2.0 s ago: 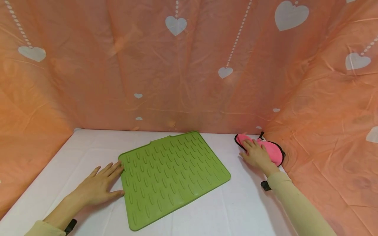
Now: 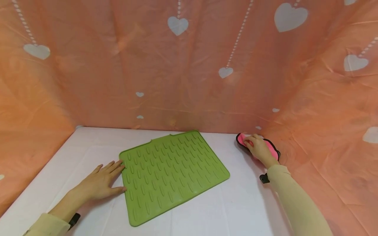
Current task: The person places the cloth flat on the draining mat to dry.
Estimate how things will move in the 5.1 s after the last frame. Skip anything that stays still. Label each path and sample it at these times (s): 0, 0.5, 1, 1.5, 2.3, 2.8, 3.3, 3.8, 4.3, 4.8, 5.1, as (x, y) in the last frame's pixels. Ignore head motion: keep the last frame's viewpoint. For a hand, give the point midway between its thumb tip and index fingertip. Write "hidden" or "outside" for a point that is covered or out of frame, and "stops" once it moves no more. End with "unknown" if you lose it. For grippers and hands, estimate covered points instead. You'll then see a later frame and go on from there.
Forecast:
pink cloth with black trim: (268, 147) (245, 151) (207, 143) (174, 153) (181, 164) (181, 164) (176, 175) (175, 176) (175, 173) (172, 162) (172, 161)
left hand: (123, 177) (122, 177) (122, 177) (122, 177) (122, 177) (126, 173) (146, 167) (147, 174) (145, 166) (140, 153) (140, 152)
right hand: (242, 143) (236, 138) (205, 141) (174, 157) (155, 187) (156, 188) (182, 156) (186, 162) (187, 156) (191, 145) (192, 143)

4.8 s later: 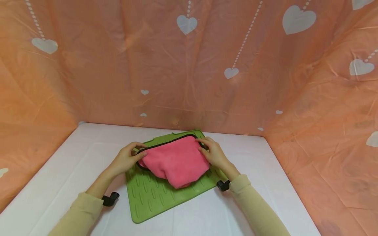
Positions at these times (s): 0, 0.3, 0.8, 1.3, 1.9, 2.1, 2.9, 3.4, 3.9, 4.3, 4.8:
left hand: (144, 150) (144, 150) (145, 149) (138, 151) (140, 160) (143, 159) (137, 151) (134, 148) (135, 148) (136, 149) (141, 155)
right hand: (194, 144) (196, 142) (195, 146) (200, 147) (198, 155) (196, 156) (197, 145) (197, 141) (196, 142) (195, 143) (197, 150)

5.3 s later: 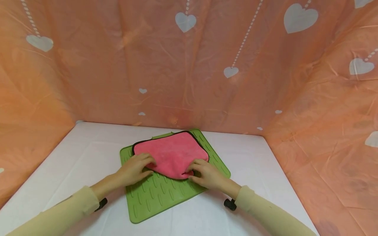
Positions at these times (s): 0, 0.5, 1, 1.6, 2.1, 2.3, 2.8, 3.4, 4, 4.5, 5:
left hand: (153, 170) (153, 168) (153, 153) (156, 149) (157, 150) (159, 154) (156, 163) (157, 162) (156, 155) (151, 162) (147, 177)
right hand: (185, 176) (182, 177) (183, 161) (184, 153) (184, 154) (183, 156) (179, 168) (178, 166) (181, 159) (180, 166) (175, 185)

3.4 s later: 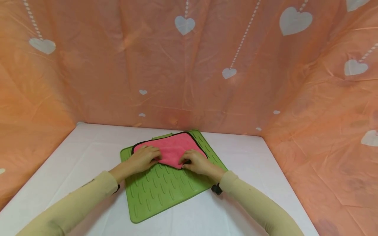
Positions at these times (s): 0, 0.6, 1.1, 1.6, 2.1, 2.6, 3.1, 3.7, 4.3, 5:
pink cloth with black trim: (172, 150) (173, 148) (170, 153) (169, 161) (168, 162) (168, 162) (168, 163) (169, 161) (170, 161) (171, 165)
left hand: (157, 162) (156, 155) (151, 162) (147, 177) (147, 179) (159, 186) (163, 193) (160, 190) (154, 184) (157, 195)
right hand: (178, 166) (181, 159) (180, 166) (174, 185) (177, 180) (201, 160) (203, 160) (203, 149) (203, 147) (204, 155)

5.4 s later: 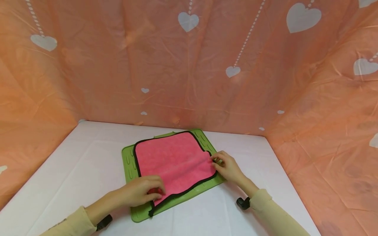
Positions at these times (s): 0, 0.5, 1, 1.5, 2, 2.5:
left hand: (161, 197) (166, 206) (167, 207) (164, 206) (162, 210) (158, 185)
right hand: (209, 162) (209, 173) (210, 176) (211, 176) (214, 183) (204, 171)

